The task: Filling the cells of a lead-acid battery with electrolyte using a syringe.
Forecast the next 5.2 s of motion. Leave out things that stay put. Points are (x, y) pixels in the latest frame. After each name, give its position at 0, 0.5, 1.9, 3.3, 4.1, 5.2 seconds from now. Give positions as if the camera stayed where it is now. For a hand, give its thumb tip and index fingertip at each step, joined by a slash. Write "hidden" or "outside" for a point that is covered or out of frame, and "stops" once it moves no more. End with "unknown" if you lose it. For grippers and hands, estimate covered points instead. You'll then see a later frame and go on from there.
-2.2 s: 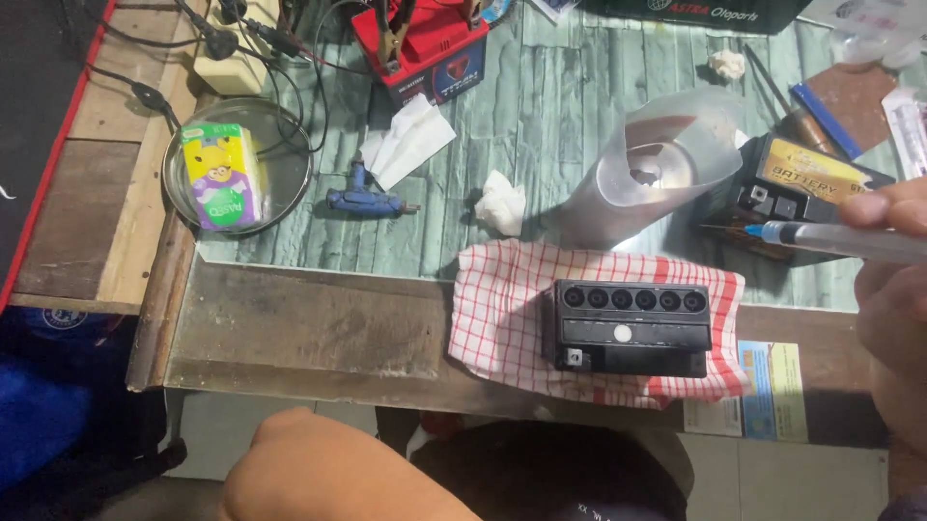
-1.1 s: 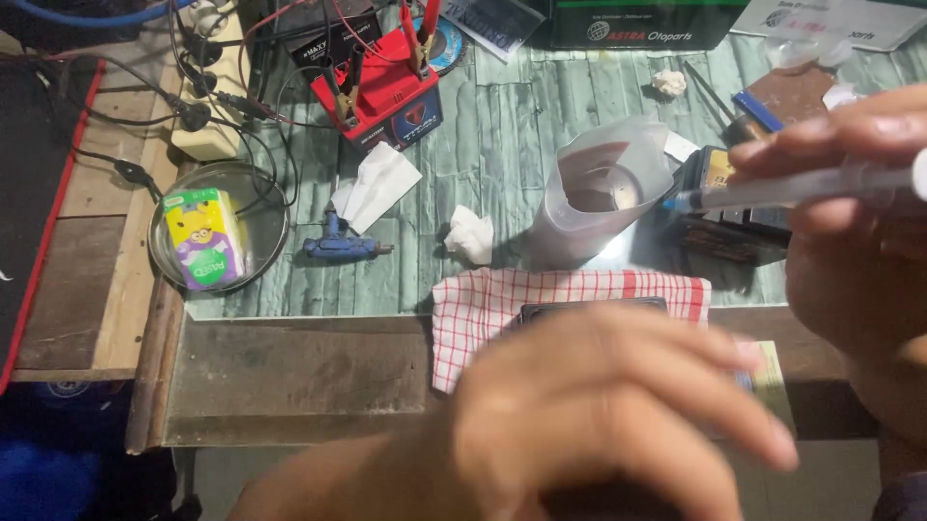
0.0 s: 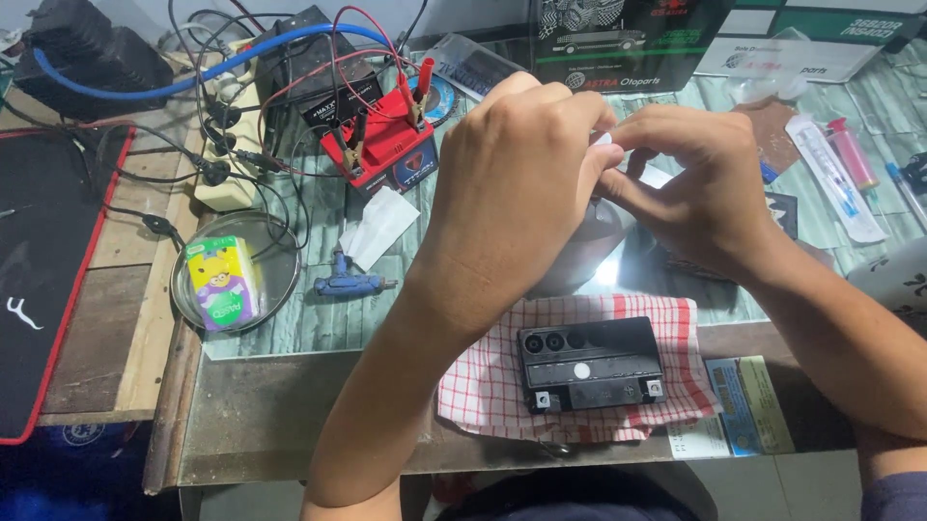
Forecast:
clear syringe with blue needle hub: (603, 146) hidden (597, 151) (584, 155) (575, 161) (575, 166)
left hand: (618, 154)/(594, 142) (613, 141)/(586, 142) (615, 120)/(585, 123) (609, 103)/(569, 109) (601, 101)/(557, 107) (595, 89)/(561, 98)
right hand: (586, 163)/(602, 167) (577, 164)/(595, 164) (579, 168)/(583, 158) (568, 181)/(575, 171) (561, 194)/(567, 179) (556, 204)/(571, 187)

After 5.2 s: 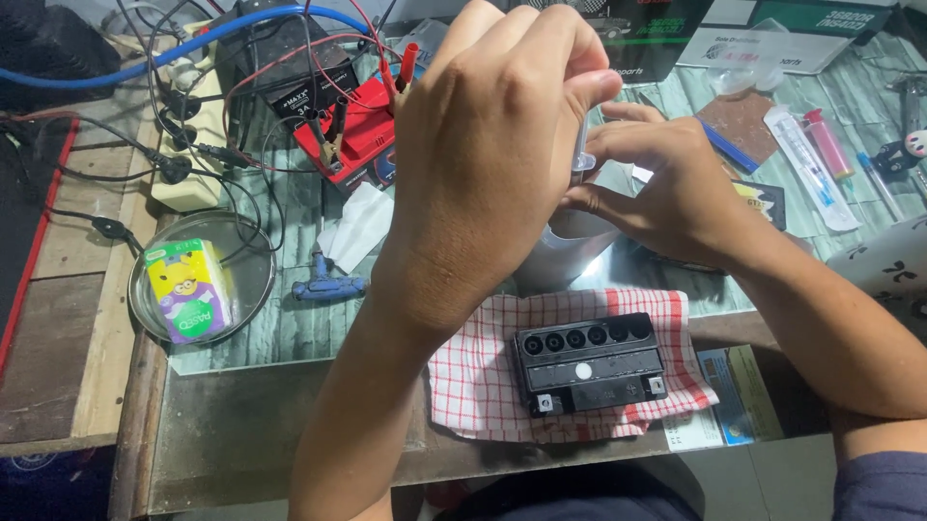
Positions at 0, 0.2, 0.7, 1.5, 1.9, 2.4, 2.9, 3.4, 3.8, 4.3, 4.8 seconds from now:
clear syringe with blue needle hub: (582, 159) (582, 161) (583, 163) (582, 164) (628, 122) (641, 118) (619, 96) (633, 81) (632, 72) (643, 62) (650, 74)
left hand: (612, 76)/(577, 85) (612, 76)/(578, 84) (612, 75)/(574, 87) (610, 83)/(571, 83) (646, 95)/(625, 38) (682, 140)/(635, 118) (651, 123)/(631, 73) (641, 124)/(641, 52) (638, 114)/(632, 37) (643, 125)/(666, 2) (677, 117)/(633, 11)
right hand: (556, 199)/(571, 182) (556, 199)/(574, 184) (551, 201)/(572, 193) (557, 196)/(570, 188) (582, 186)/(605, 163) (598, 159)/(615, 148) (594, 176)/(612, 157) (597, 178)/(614, 154) (592, 188)/(598, 118) (595, 182)/(595, 109) (599, 176)/(610, 110)

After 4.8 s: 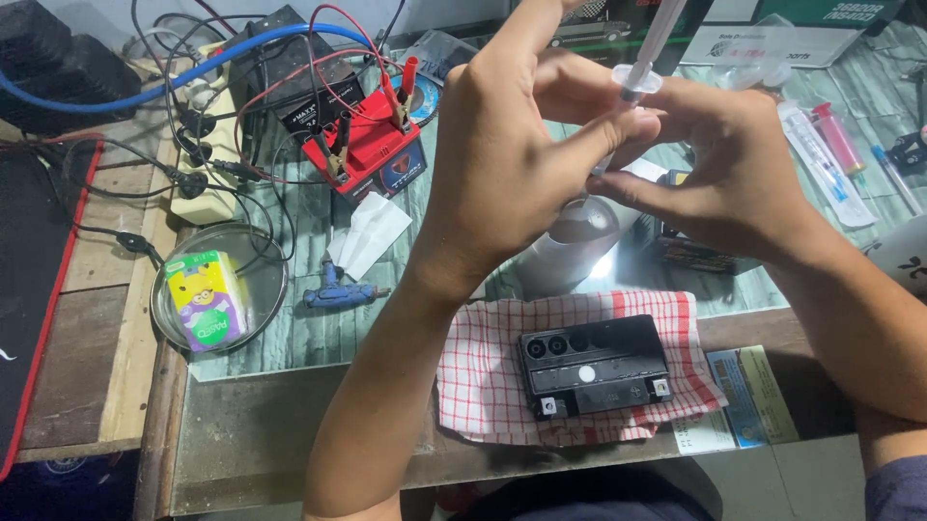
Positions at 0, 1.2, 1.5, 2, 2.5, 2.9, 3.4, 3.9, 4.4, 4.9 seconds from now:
clear syringe with blue needle hub: (636, 82) (623, 76) (643, 95) (725, 113) (699, 263) (688, 294) (603, 344) (609, 336) stops
left hand: (661, 124)/(612, 24) (665, 112)/outside (697, 137)/outside (580, 226)/(442, 109) (504, 275)/(512, 273) (538, 287)/(545, 268) (533, 287)/(531, 279) (530, 309)/(514, 320) (523, 316)/(519, 324) (568, 400)/(552, 359)
right hand: (593, 182)/(601, 117) (592, 202)/(605, 87) (603, 187)/(613, 119) (667, 162)/(671, 146) (624, 322)/(634, 310) (613, 330)/(629, 319) (595, 351)/(591, 325) (739, 418)/(700, 385) (774, 514)/(702, 450) (727, 474)/(695, 437)

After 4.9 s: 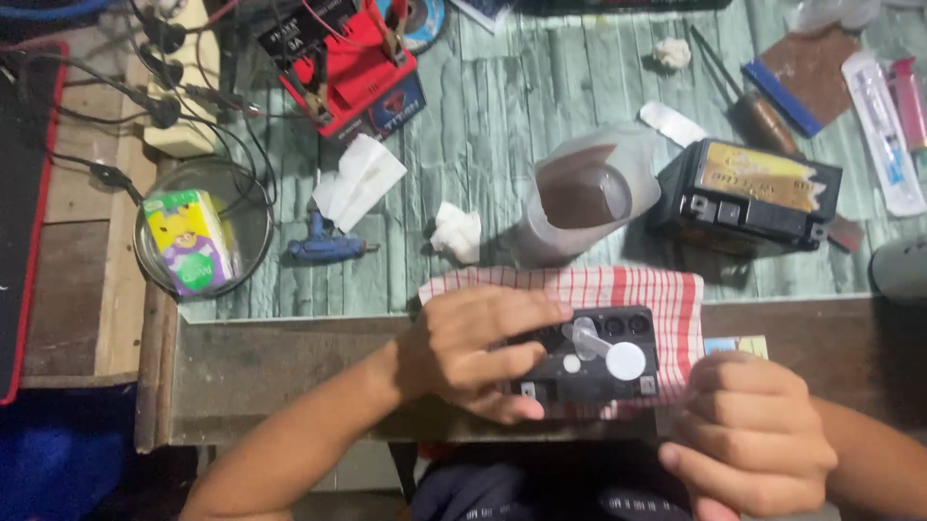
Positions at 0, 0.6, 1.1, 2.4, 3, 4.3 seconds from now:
clear syringe with blue needle hub: (591, 343) (603, 345) (599, 347) (679, 352) (706, 367) (705, 390)
left hand: (541, 412)/(533, 357) (560, 434)/(580, 371) (540, 451)/(562, 382) (462, 325)/(471, 321) (500, 302)/(514, 293) (522, 385)/(563, 321)
right hand: (696, 501)/(671, 451) (634, 456)/(747, 438) (551, 379)/(577, 376) (676, 333)/(639, 299) (694, 399)/(659, 338) (661, 395)/(665, 352)

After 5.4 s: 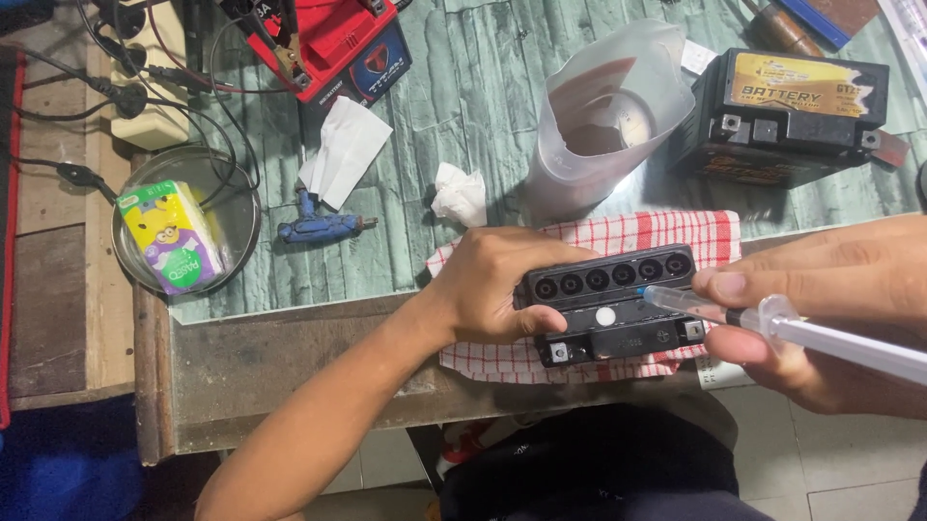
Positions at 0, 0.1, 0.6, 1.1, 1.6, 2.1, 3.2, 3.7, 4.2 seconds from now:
clear syringe with blue needle hub: (779, 321) (783, 321) (786, 317) (813, 321) (817, 335) (828, 338) (833, 351) (830, 377) (828, 375)
left hand: (564, 329)/(590, 263) (562, 328)/(588, 263) (565, 322)/(588, 262) (567, 317)/(593, 263) (569, 317)/(592, 262) (573, 311)/(592, 259) (583, 345)/(602, 260) (588, 352)/(607, 264) (582, 358)/(598, 267)
right hand: (728, 346)/(719, 284) (727, 341)/(719, 285) (729, 333)/(731, 290) (789, 313)/(727, 286) (749, 290)/(703, 322) (780, 285)/(734, 292) (779, 304)/(718, 307) (778, 405)/(773, 312) (766, 400)/(768, 315)

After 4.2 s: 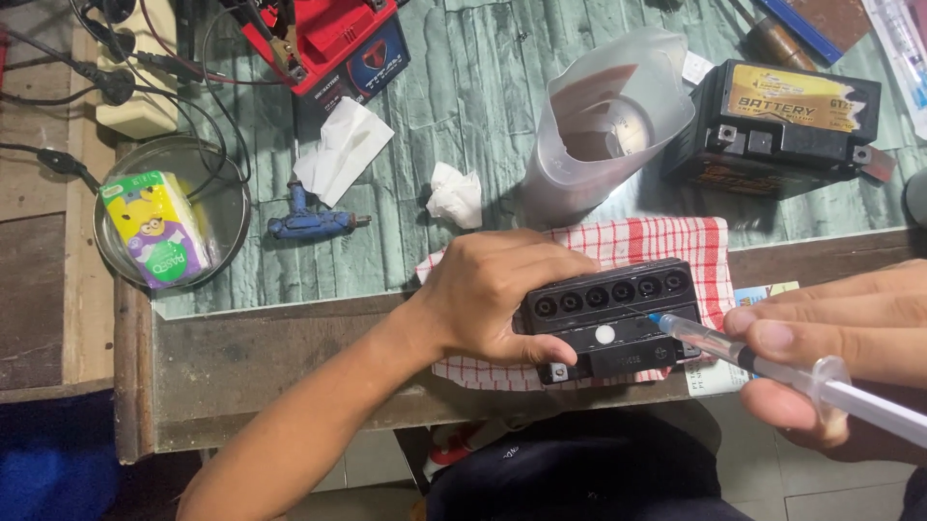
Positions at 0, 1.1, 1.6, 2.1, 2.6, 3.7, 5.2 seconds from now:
clear syringe with blue needle hub: (817, 384) (779, 374) (776, 370) (775, 372) (774, 376) (788, 380) (786, 375)
left hand: (577, 362)/(594, 271) (574, 367)/(594, 273) (574, 369)/(594, 273) (574, 370)/(594, 273) (573, 369)/(593, 273) (572, 369)/(592, 274) (571, 344)/(590, 274)
right hand: (756, 407)/(761, 323) (740, 394)/(727, 304) (742, 392)/(723, 305) outside/(729, 319) (923, 444)/(728, 320) (734, 394)/(730, 321) (732, 383)/(732, 320)

